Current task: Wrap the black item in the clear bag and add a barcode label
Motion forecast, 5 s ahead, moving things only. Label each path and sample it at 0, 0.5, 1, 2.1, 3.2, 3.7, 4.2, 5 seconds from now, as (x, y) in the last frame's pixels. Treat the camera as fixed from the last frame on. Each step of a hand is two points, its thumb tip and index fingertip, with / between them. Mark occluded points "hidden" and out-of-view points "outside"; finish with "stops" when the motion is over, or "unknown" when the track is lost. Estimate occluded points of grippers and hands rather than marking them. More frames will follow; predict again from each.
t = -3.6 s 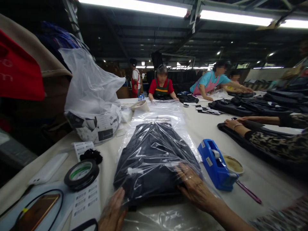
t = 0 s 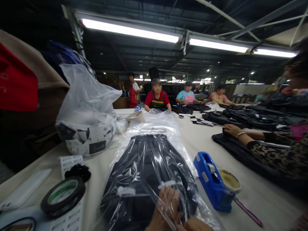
black backpack in clear plastic bag: (149, 181) (149, 182) (151, 179) (150, 182) (149, 183) (147, 174) (145, 175) (147, 181)
left hand: (183, 211)/(179, 192) (179, 204)/(177, 189) (138, 230)/(143, 209) outside (169, 212)/(177, 197) (172, 203)/(180, 196) (173, 209)/(180, 197) (171, 211)/(181, 197)

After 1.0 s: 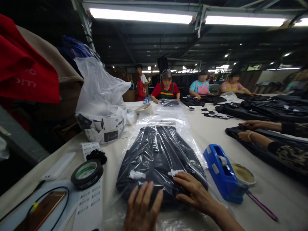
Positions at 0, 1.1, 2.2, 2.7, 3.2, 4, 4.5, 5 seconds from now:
black backpack in clear plastic bag: (160, 166) (160, 168) (159, 169) (156, 162) (155, 162) (157, 167) stops
left hand: (149, 206)/(153, 190) (122, 222)/(132, 221) (177, 196)/(185, 183) (180, 189)/(188, 183) (181, 194)/(188, 184) (179, 195)/(190, 184) (179, 199)/(189, 183) (179, 198)/(189, 183)
right hand: (177, 197)/(173, 180) (201, 213)/(188, 206) (201, 214)/(189, 205) (230, 214)/(219, 202) (235, 219)/(229, 211) outside/(199, 227) outside/(203, 221) outside/(197, 218)

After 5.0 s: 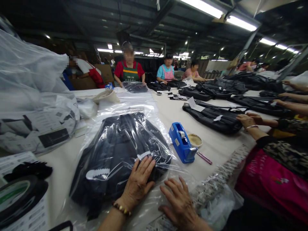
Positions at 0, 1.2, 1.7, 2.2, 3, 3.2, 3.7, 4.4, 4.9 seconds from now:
left hand: (147, 177)/(155, 162) (141, 174)/(154, 161) (141, 173)/(153, 161) (141, 175)/(153, 161) (144, 176)/(154, 161) (145, 175)/(154, 161) (147, 175)/(154, 162) (145, 174)/(154, 162) (143, 174)/(155, 162)
right hand: (166, 199)/(162, 188) (172, 162)/(172, 164) (194, 144)/(192, 145) (196, 147)/(194, 151) (163, 180)/(163, 188) (158, 171)/(157, 178) (156, 171)/(158, 177) (155, 168)/(158, 166) (161, 165)/(155, 162)

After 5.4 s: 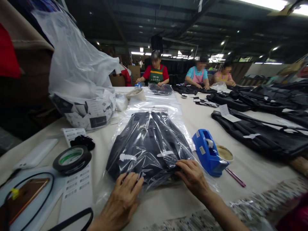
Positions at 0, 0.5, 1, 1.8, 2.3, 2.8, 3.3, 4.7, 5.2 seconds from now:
left hand: (134, 195)/(145, 179) (121, 196)/(129, 192) (108, 205)/(121, 200) (95, 209)/(107, 212) (98, 215)/(110, 210) (105, 205)/(109, 204) (113, 185)/(110, 195) unknown
right hand: (178, 169)/(176, 165) (179, 170)/(178, 164) (179, 170)/(178, 164) (179, 171)/(177, 164) (178, 171)/(177, 164) (178, 171)/(177, 164) (178, 171)/(177, 164) (225, 155)/(222, 159) (223, 174)/(221, 178)

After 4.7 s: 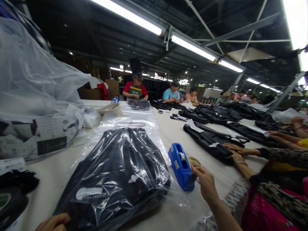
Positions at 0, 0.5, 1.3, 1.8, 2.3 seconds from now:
right hand: (193, 168)/(192, 172) (194, 188)/(194, 192) outside outside (77, 230)/(80, 227)

